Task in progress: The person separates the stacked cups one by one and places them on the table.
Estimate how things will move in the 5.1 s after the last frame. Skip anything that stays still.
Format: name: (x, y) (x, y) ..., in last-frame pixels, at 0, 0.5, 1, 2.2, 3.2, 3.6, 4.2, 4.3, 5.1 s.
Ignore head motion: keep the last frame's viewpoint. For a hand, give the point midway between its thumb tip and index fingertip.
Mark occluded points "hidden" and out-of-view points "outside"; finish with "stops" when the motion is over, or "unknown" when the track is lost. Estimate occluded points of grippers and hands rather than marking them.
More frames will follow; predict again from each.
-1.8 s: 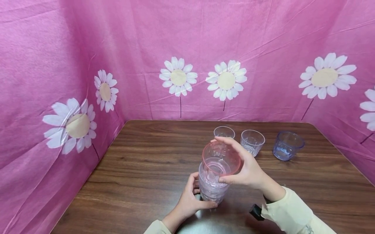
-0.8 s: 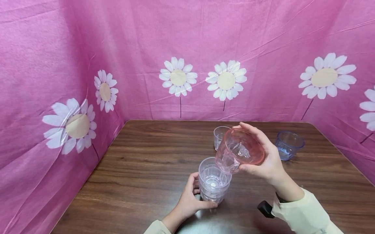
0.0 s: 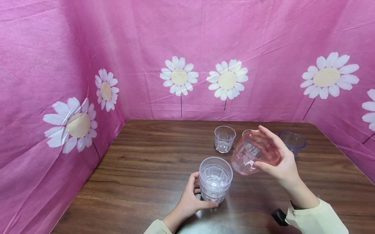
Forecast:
pink plastic cup: (254, 153) (257, 160) (259, 168) (282, 171) (301, 169) (302, 168) stops
right hand: (262, 146) (262, 154) (264, 161) (286, 162) (310, 162) (312, 162) (306, 159) (303, 159) (265, 164)

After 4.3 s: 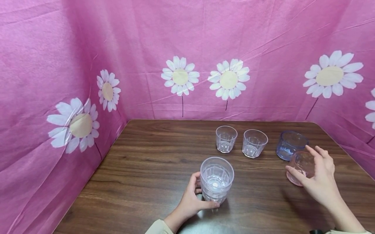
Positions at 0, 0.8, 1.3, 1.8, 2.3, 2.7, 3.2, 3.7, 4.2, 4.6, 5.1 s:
clear faceted plastic cup: (217, 177) (217, 177) (217, 177) (217, 177) (217, 177) (217, 176) (220, 174) (223, 170) (232, 162) (242, 159) (248, 159)
right hand: (305, 159) (266, 164) (244, 172) (227, 177) (220, 177) (220, 178) (223, 174) (226, 170) (236, 161) (246, 158) (252, 159)

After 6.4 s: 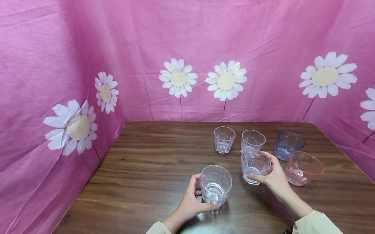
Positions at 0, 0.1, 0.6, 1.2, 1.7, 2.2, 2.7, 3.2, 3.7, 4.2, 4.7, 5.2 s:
clear round plastic cup: (216, 186) (216, 186) (216, 186) (216, 186) (216, 186) (214, 184) (213, 171) (215, 158) (218, 152) (220, 154) (221, 155) hidden
left hand: (216, 194) (216, 194) (217, 194) (216, 194) (216, 194) (216, 192) (213, 180) (215, 168) (220, 160) (224, 159) (225, 160) unknown
right hand: (259, 166) (259, 166) (261, 166) (264, 167) (266, 165) (268, 165) (268, 169) (260, 178) (256, 189) (249, 203) (244, 209) unknown

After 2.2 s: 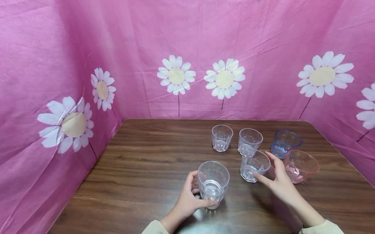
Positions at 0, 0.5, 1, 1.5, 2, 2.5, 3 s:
clear round plastic cup: (213, 183) (211, 171) (213, 160) (217, 153) (220, 153) (221, 155) hidden
left hand: (214, 190) (211, 178) (213, 167) (218, 159) (221, 158) (222, 159) unknown
right hand: (265, 164) (265, 168) (258, 177) (254, 187) (246, 201) (241, 207) unknown

